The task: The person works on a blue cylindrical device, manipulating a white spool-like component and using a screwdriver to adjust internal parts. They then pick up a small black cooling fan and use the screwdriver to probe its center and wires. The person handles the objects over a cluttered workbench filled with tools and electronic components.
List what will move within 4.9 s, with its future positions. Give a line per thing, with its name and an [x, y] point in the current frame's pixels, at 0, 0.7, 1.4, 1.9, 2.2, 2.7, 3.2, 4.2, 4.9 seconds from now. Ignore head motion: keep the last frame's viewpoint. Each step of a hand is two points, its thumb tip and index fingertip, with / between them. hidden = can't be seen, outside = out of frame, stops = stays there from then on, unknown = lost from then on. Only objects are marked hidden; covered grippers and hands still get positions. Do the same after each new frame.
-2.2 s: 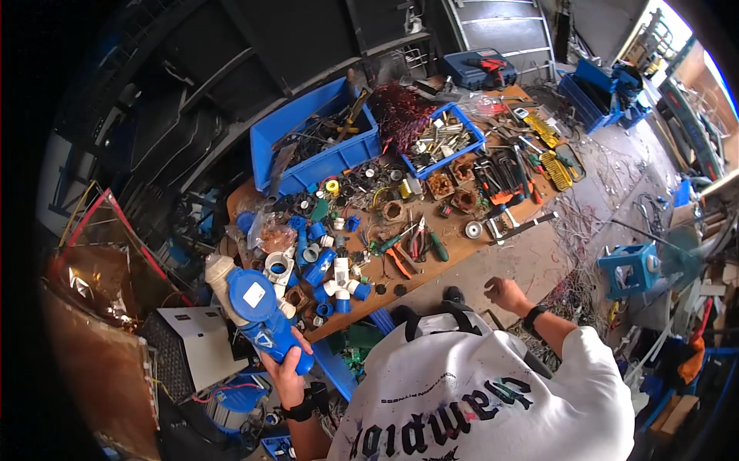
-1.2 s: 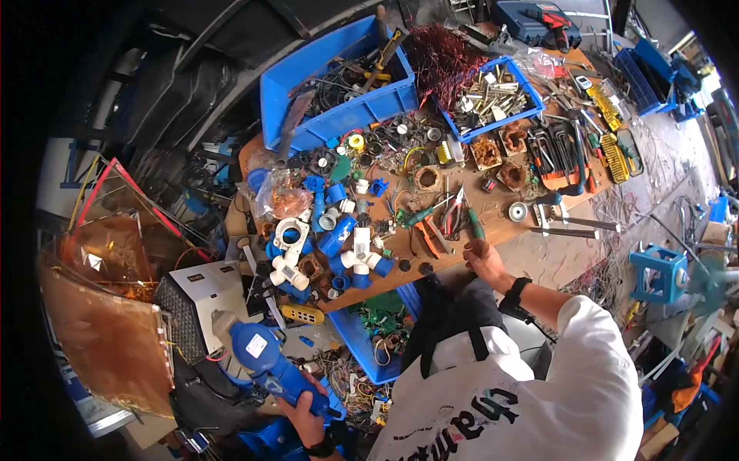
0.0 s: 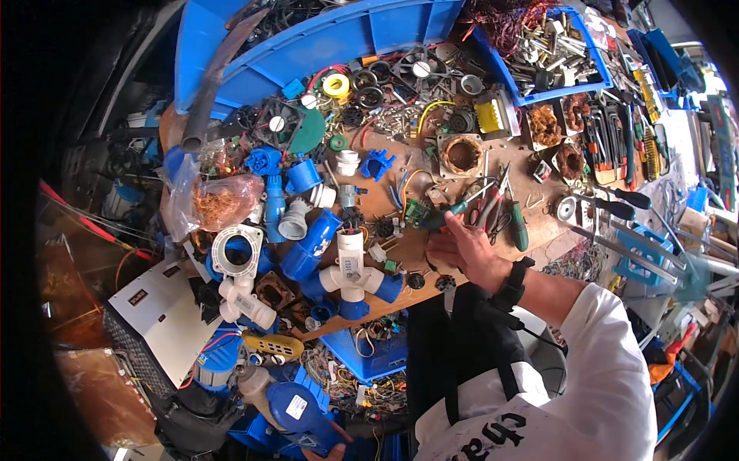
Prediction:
blue cylindrical plug device with white spool-like end: [296, 413] [300, 401] [309, 387] [312, 401] outside hidden hidden hidden hidden
screwdriver with green and black handle: [516, 219] [516, 219] [527, 204] [540, 230] [635, 330] hidden hidden hidden hidden
left hand: [343, 441]/[309, 422] [347, 437]/[314, 417] [353, 427]/[322, 405] [361, 437]/[325, 418] outside unknown
right hand: [447, 213]/[439, 228] [491, 235]/[501, 232] [524, 232]/[539, 208] [529, 257]/[538, 240] [613, 360]/[621, 332] unknown

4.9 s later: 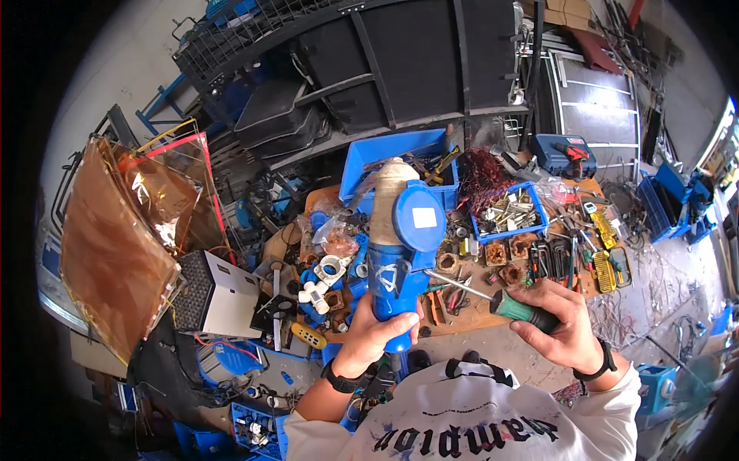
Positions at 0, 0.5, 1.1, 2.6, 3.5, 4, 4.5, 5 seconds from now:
blue cylindrical plug device with white spool-like end: [397, 254] [396, 249] [394, 269] [377, 297] [371, 300] [363, 299] [359, 295] [372, 277]
screwdriver with green and black handle: [499, 303] [502, 300] [511, 294] [512, 303] [508, 314] [509, 314] [508, 308] [505, 300]
left hand: [415, 317]/[416, 300] [417, 316]/[403, 286] [405, 311]/[373, 267] [384, 305]/[360, 278] [376, 302]/[350, 280] [360, 297]/[330, 278] [341, 292]/[319, 277] [363, 296]/[336, 273]

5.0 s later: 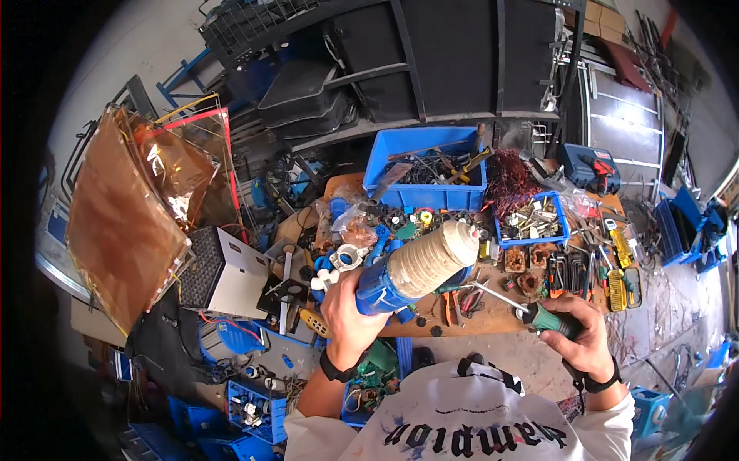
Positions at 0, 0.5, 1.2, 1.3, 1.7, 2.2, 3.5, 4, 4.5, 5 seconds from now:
blue cylindrical plug device with white spool-like end: [401, 277] [397, 251] [404, 247] [402, 246] [376, 245] [358, 280] [332, 324] [317, 343] [358, 285] [398, 245]
screwdriver with green and black handle: [532, 313] [524, 302] [513, 304] [512, 303] [502, 313] [492, 335] [495, 298] stops
screwdriver with glossy dark green handle: hidden [452, 288] [452, 288] [452, 288] [452, 288] [452, 288] [452, 288] [456, 290] [467, 288] [506, 294]
left hand: [388, 295]/[363, 269] [414, 309]/[397, 276] [408, 306]/[413, 288] [406, 305]/[411, 287] [381, 293]/[382, 285] [355, 312]/[352, 308] [343, 349]/[336, 341] [330, 373]/[324, 365] [365, 315]/[365, 311] [409, 293]/[404, 274]
right hand: [542, 339]/[544, 309] [532, 322]/[532, 303] [521, 321]/[522, 307] [520, 320]/[521, 307] [507, 328]/[509, 317] [491, 346]/[494, 342] [447, 304]/[457, 294] [448, 290]/[455, 291] [465, 310]/[467, 287] [505, 324]/[515, 293]

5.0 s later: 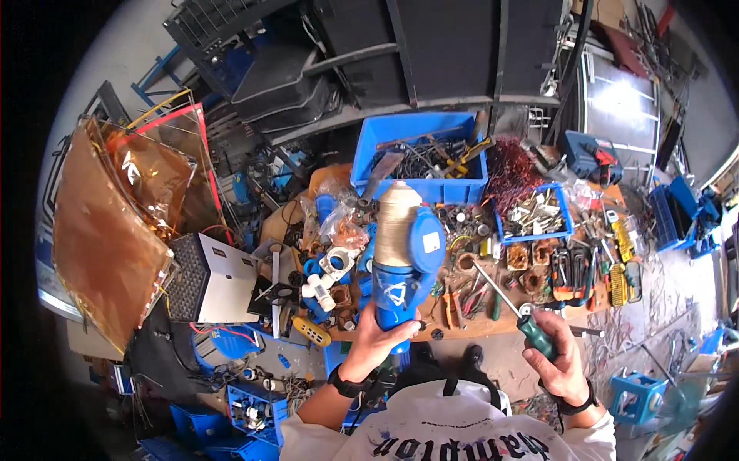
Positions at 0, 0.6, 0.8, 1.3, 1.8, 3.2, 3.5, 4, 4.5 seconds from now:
blue cylindrical plug device with white spool-like end: [400, 267] [514, 290] [521, 295] [525, 280] [515, 280] [531, 291] [517, 284] [524, 277] [503, 277]
screwdriver with glossy dark green handle: [523, 323] [617, 345] [628, 348] [630, 342] [614, 351] [618, 362] [607, 349] [591, 340] [598, 347]
left hand: [416, 325]/[408, 300] [527, 357]/[494, 311] [536, 360]/[503, 311] [538, 353]/[521, 313] [535, 351]/[518, 319] [520, 346]/[490, 326] [497, 337]/[481, 326] [499, 330]/[488, 322] [510, 334]/[480, 299]
right hand: [523, 356]/[534, 322] [617, 370]/[626, 337] [634, 367]/[641, 339] [628, 361]/[633, 335] [614, 368]/[621, 342] [618, 378]/[626, 352] [607, 370]/[611, 342] [603, 355]/[586, 330] [598, 367]/[602, 340]

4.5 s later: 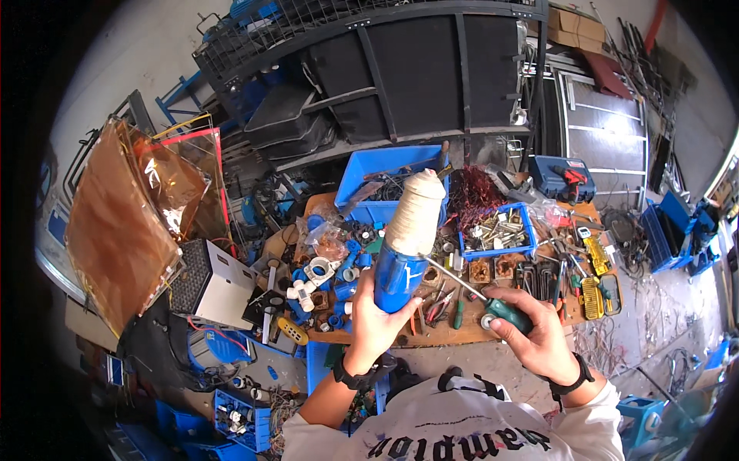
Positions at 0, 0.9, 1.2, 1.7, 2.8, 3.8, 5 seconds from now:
blue cylindrical plug device with white spool-like end: [406, 248] [368, 272] [367, 269] [382, 283] [397, 287] [387, 276] [384, 285]
screwdriver with glossy dark green handle: [491, 305] [489, 316] [489, 317] [492, 325] [510, 324] [485, 322] [487, 330]
left hand: [418, 298]/[388, 265] [399, 324]/[398, 283] [382, 316]/[374, 274] [415, 332]/[393, 292] [419, 338]/[407, 308] [412, 329]/[399, 299] [409, 337]/[393, 306]
right hand: [493, 324]/[490, 296] [491, 336]/[486, 307] [491, 336]/[487, 308] [498, 341]/[488, 314] [525, 339]/[506, 314] [496, 329]/[477, 314] [496, 344]/[481, 323]

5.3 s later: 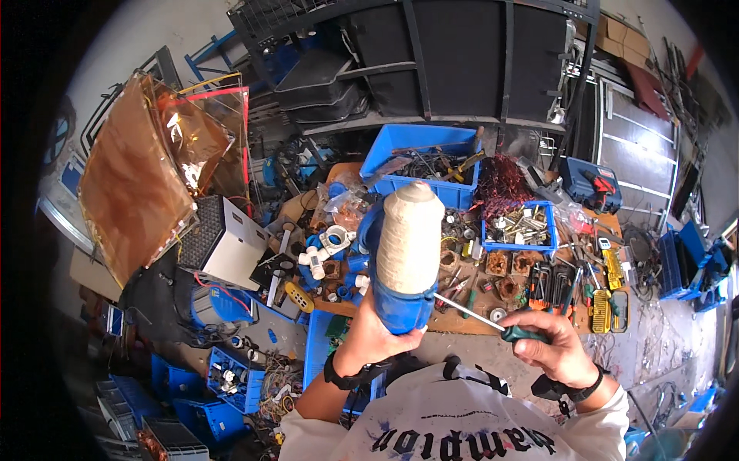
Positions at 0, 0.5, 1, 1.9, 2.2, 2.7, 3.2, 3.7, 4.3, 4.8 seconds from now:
blue cylindrical plug device with white spool-like end: [406, 271] [407, 299] [408, 310] [406, 294] [407, 292] [405, 290] [391, 275] [389, 280] [394, 282] [406, 280]
screwdriver with glossy dark green handle: [508, 332] [513, 353] [512, 358] [505, 348] [505, 345] [503, 343] [495, 338] [493, 340] [505, 340] [515, 335]
left hand: [421, 329]/[408, 291] [419, 347]/[413, 303] [418, 355]/[407, 303] [422, 347]/[412, 312] [422, 345]/[414, 312] [424, 346]/[406, 294] [420, 340]/[414, 312] [424, 339]/[419, 316] [426, 342]/[422, 324] [433, 339]/[426, 316]
right hand: [513, 350]/[500, 325] [516, 373]/[510, 350] [512, 376]/[509, 354] [517, 360]/[499, 340] [518, 351]/[497, 337] [519, 349]/[498, 338] [507, 343]/[486, 331] [507, 346]/[484, 332] [506, 355]/[497, 331] [523, 357]/[516, 332]

